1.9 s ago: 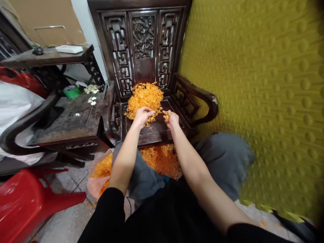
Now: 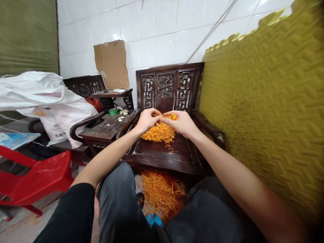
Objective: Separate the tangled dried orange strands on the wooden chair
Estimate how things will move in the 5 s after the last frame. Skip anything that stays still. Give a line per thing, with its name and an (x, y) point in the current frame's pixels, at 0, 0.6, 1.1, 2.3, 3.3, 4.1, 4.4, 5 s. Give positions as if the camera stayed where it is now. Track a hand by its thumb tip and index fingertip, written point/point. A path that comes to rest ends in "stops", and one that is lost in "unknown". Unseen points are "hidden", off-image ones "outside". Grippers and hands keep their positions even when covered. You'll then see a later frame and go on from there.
thin orange strand: (165, 132) (167, 129) (165, 116) (154, 123) (162, 130) (162, 131) (163, 128) (165, 133)
handful of orange sprigs: (172, 117) (177, 112) (187, 114) (175, 119) (168, 126) (170, 125) (169, 125) (179, 120)
left hand: (163, 116)/(162, 116) (170, 116)/(166, 116) (167, 115)/(163, 112) (157, 119)/(153, 119) (163, 124)/(159, 122) (161, 121)/(162, 122) (164, 122)/(160, 122) (166, 132)/(162, 129)
right hand: (161, 119)/(162, 116) (174, 110)/(174, 113) (181, 111)/(184, 110) (172, 114)/(175, 118) (163, 124)/(163, 126) (164, 122)/(164, 124) (163, 124)/(163, 124) (178, 116)/(177, 118)

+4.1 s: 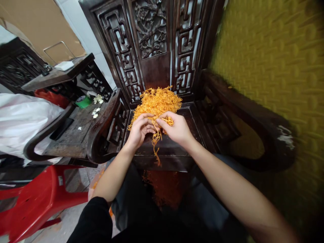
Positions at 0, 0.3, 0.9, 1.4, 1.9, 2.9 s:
thin orange strand: (156, 136) (157, 132) (162, 144) hidden hidden hidden
handful of orange sprigs: (169, 122) (166, 123) (187, 117) (190, 132) (179, 150) (168, 140)
left hand: (152, 119)/(153, 117) (157, 122)/(150, 119) (163, 146)/(156, 135) (168, 169)/(168, 169) (167, 155)/(166, 144) (179, 149)/(170, 124)
right hand: (157, 119)/(158, 121) (156, 122)/(156, 122) (186, 111)/(182, 110) (178, 141)/(180, 138) (168, 153)/(165, 153) (172, 122)/(162, 124)

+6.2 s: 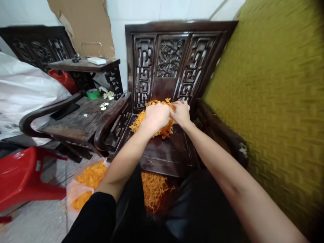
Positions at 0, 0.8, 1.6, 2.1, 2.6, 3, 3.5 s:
branching orange strand with sprigs: (169, 108) hidden (164, 128) (158, 127) (157, 130) (159, 132) (156, 128)
left hand: (172, 119)/(164, 112) (161, 133)/(156, 116) (172, 118)/(170, 116) (164, 115)/(161, 120) (166, 123)/(160, 127) (166, 126)/(161, 129) (156, 111)/(156, 116)

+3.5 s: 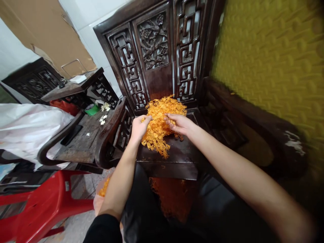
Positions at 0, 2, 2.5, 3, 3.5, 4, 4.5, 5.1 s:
left hand: (151, 116)/(152, 120) (147, 113)/(148, 116) (160, 116)/(158, 115) (141, 110)/(141, 113) (158, 124)/(157, 128) (142, 108)/(144, 111) (124, 104)/(125, 109) (133, 89)/(135, 93)

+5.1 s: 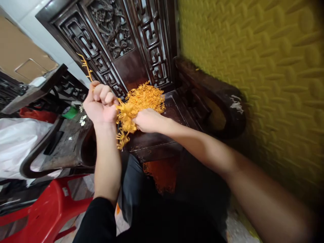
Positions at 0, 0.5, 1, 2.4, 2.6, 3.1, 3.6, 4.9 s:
branching orange strand with sprigs: (125, 118) hidden hidden (134, 126) (136, 124) (137, 126) (134, 124) (132, 123)
right hand: (139, 123)/(136, 123) (151, 119)/(148, 118) (145, 109)/(151, 113) (130, 124)/(132, 121) (134, 108)/(140, 110) (127, 125)/(124, 120) (130, 116)/(125, 112) (136, 111)/(138, 111)

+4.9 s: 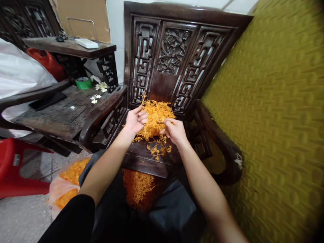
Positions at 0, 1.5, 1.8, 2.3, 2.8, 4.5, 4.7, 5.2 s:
branching orange strand with sprigs: (153, 128) (154, 132) (155, 127) (153, 128) (156, 130) (151, 126) (143, 122) (142, 123)
small bunch of orange sprigs: hidden (191, 116) (174, 120) hidden hidden hidden (183, 121) (171, 128)
left hand: (142, 106)/(141, 108) (162, 127)/(159, 128) (158, 116)/(154, 117) (160, 118)/(155, 119) (160, 127)/(158, 129) (157, 122)/(153, 116) (144, 105)/(142, 104) (136, 100)/(136, 101)
right hand: (163, 121)/(161, 121) (188, 112)/(188, 116) (176, 113)/(174, 114) (163, 116)/(165, 123) (162, 120)/(162, 116) unknown

